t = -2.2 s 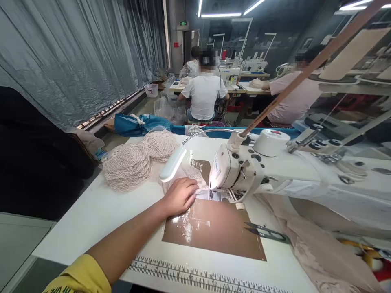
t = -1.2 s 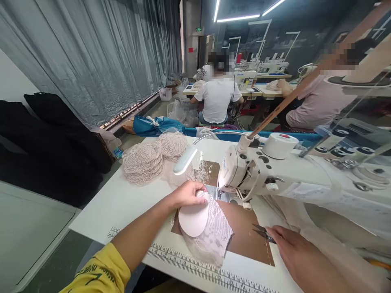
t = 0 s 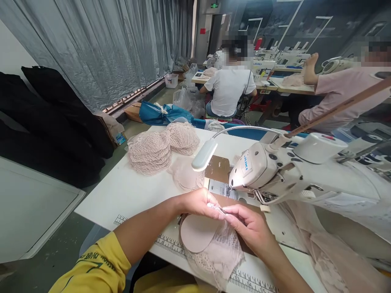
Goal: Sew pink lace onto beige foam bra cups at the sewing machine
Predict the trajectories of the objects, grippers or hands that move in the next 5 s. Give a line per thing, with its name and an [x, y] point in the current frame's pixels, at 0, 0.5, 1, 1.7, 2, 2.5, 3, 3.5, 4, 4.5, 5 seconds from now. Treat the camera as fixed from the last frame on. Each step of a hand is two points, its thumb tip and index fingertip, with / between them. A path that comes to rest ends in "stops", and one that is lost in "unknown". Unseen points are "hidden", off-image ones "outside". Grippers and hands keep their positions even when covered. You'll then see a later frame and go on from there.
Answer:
beige foam bra cup with pink lace: [210, 243] [209, 244] [214, 250] [216, 258] [216, 257] [214, 255] [224, 257] [233, 258] [238, 260] stops
beige foam bra cup with pink lace: [186, 175] [186, 175] [186, 175] [186, 175] [186, 175] [186, 175] [186, 175] [191, 202] [189, 218] [197, 225] [198, 227]
black thread snips: [227, 213] [235, 209] [231, 209] [233, 216] [238, 207] [230, 220] [239, 214] [232, 239] [224, 207] [232, 207] [224, 206]
left hand: [225, 221]/[219, 221] [225, 220]/[221, 220] [209, 212]/[221, 204] [228, 225]/[212, 223] [226, 226]/[210, 222] [223, 221]/[214, 225] unknown
right hand: [226, 214]/[220, 212] [224, 209]/[221, 205] [223, 215]/[222, 212] [221, 215]/[224, 222] [231, 206]/[229, 213] [226, 219]/[218, 215] [231, 208]/[227, 207] [239, 242]/[234, 247] [213, 203]/[209, 206] [220, 207]/[220, 212] [215, 203]/[212, 209]

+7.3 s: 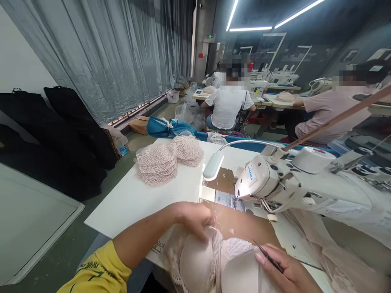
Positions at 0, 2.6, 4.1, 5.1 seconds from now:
black thread snips: hidden [283, 274] [311, 276] [311, 276]
beige foam bra cup with pink lace: hidden [190, 265] [134, 219] [134, 219]
beige foam bra cup with pink lace: hidden hidden [210, 236] outside
left hand: [205, 240]/[201, 231] [206, 246]/[206, 228] [206, 224]/[210, 226] [187, 232]/[189, 241]

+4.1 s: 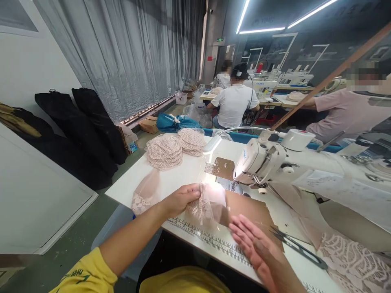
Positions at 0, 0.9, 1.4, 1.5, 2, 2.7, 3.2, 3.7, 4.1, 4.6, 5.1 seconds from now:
beige foam bra cup with pink lace: [208, 204] [241, 262] [221, 235] [198, 259] [216, 250] [224, 244] [228, 231] [228, 215] [216, 229] [216, 232] [214, 237]
left hand: [204, 193]/[209, 199] [188, 196]/[190, 207] [170, 209]/[174, 191] [186, 266]/[204, 221] [198, 252]/[212, 265] [218, 228]/[219, 236] [201, 192]/[215, 205] [215, 244]/[206, 245] [217, 238]/[219, 220] [217, 230]/[216, 220] [215, 227]/[218, 226]
right hand: [251, 230]/[238, 216] [249, 243]/[235, 231] [215, 257]/[208, 254] [198, 274]/[196, 282] [235, 248]/[234, 255] [228, 234]/[222, 225] [243, 221]/[238, 232] [246, 212]/[244, 208] [219, 228]/[217, 236] [220, 221]/[221, 237] [219, 223]/[221, 240]

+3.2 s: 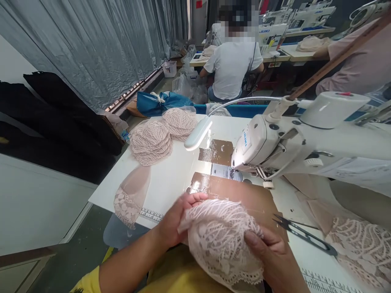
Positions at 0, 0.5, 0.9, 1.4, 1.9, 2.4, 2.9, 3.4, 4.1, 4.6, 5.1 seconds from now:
beige foam bra cup with pink lace: [224, 240] [224, 219] [206, 243] [207, 246] [204, 251] [206, 250] [214, 249] [195, 174] [212, 188] [212, 177] [212, 173]
left hand: [189, 194]/[209, 205] [208, 260]/[198, 261] [209, 256]/[213, 228] [210, 245]/[210, 227] [207, 239]/[212, 236] [211, 234]/[206, 235] [224, 235]/[215, 233] [207, 174]/[205, 180] [228, 188]/[232, 184] [227, 181]/[233, 177] [223, 179]/[228, 170]
right hand: [242, 228]/[237, 236] [246, 213]/[243, 204] [212, 242]/[211, 248] [214, 232]/[216, 247] [213, 234]/[216, 250] [215, 227]/[218, 240] [223, 221]/[228, 236] [256, 205]/[250, 204] [245, 196]/[229, 188] [244, 194]/[228, 182] [243, 192]/[228, 182]

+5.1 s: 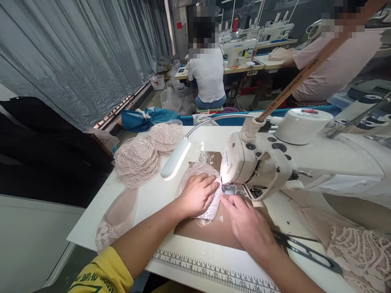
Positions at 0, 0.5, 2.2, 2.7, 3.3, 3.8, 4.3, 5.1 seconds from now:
beige foam bra cup with pink lace: [117, 218] [117, 218] hidden [216, 249] [208, 274] [206, 260] [215, 254] [209, 270]
beige foam bra cup with pink lace: [202, 191] [184, 206] [121, 221] stops
left hand: [214, 195]/[219, 184] [172, 202]/[174, 187] [152, 262]/[153, 222] [170, 266]/[185, 255] outside/[197, 289] outside [185, 274]/[205, 248] [196, 268]/[205, 243]

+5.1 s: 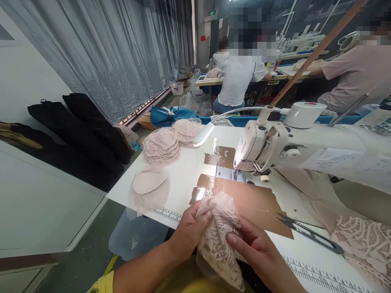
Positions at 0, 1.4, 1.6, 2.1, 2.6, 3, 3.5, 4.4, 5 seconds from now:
beige foam bra cup with pink lace: [219, 234] [228, 239] [231, 240] [218, 238] [218, 230] [223, 223] [204, 184] [219, 188] [216, 178]
left hand: [213, 211]/[219, 203] [212, 245]/[218, 226] [194, 220]/[190, 220] [218, 243]/[214, 233] [221, 209]/[217, 214] [225, 206]/[219, 213] [197, 164]/[192, 172] [234, 187]/[240, 187] [230, 182]/[236, 177]
right hand: [228, 231]/[217, 216] [229, 236]/[227, 227] [242, 236]/[239, 231] [223, 227]/[221, 233] [223, 206]/[227, 216] [229, 203]/[233, 212] [251, 197]/[247, 196] [251, 197]/[233, 187] [248, 194]/[233, 183]

